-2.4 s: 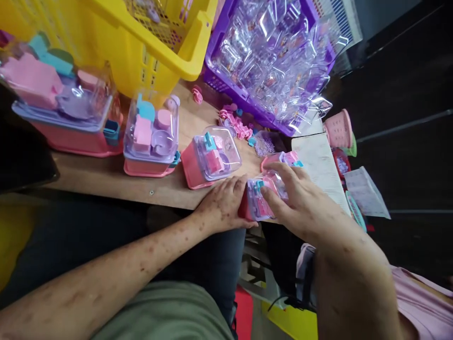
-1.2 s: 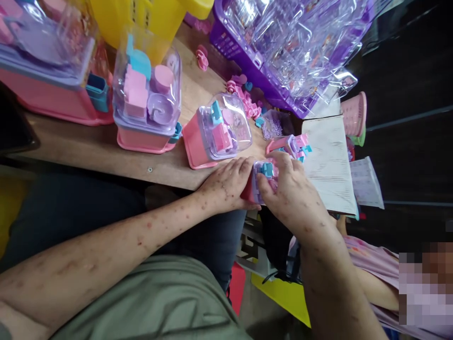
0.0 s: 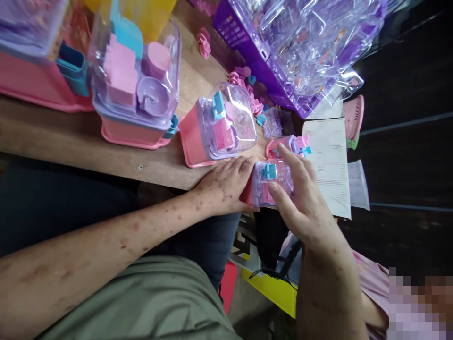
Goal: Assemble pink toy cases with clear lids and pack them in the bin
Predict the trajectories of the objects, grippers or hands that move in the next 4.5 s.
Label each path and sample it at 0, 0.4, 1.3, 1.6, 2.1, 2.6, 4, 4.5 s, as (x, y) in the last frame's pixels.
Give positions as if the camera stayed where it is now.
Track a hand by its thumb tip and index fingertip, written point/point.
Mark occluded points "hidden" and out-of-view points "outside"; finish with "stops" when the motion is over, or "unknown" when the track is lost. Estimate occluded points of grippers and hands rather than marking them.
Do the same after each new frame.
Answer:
right hand: (269, 183)/(275, 146) (264, 187)/(269, 157) (267, 185)/(264, 162) (262, 176)/(271, 158) (260, 174)/(269, 153) (279, 167)/(270, 151) unknown

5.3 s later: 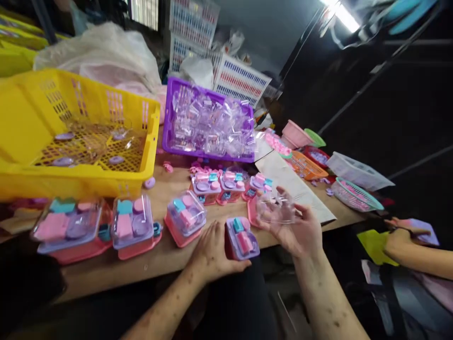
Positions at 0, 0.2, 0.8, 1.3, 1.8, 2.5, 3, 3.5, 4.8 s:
clear plastic lid: (276, 209) (277, 228) (268, 231) (259, 233) (265, 255) (238, 233) (240, 231) (235, 233) (233, 231)
right hand: (290, 198)/(273, 191) (296, 208)/(270, 202) unknown

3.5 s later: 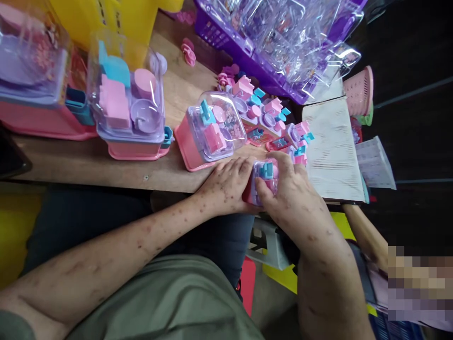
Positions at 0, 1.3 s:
right hand: (258, 179)/(265, 155) (257, 179)/(249, 156)

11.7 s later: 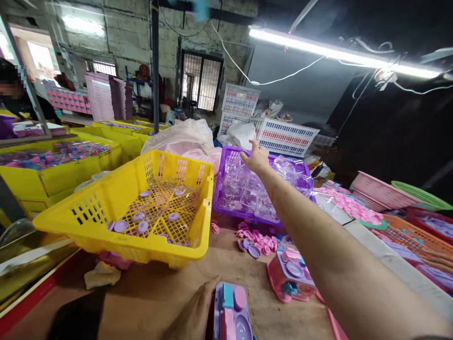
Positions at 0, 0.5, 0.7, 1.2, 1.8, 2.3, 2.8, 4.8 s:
pink toy case with lavender top: (232, 314) (234, 318) (230, 325) (231, 333) (221, 326) (222, 320) (222, 321) (229, 321)
clear plastic lid: (249, 157) (282, 183) (312, 206) (317, 331) (223, 316) (220, 313) (220, 313) hidden
left hand: outside/(219, 280) outside/(230, 284) outside/(230, 294) outside/(228, 295) outside/(223, 293) outside/(220, 294) outside/(221, 292) outside/(220, 289)

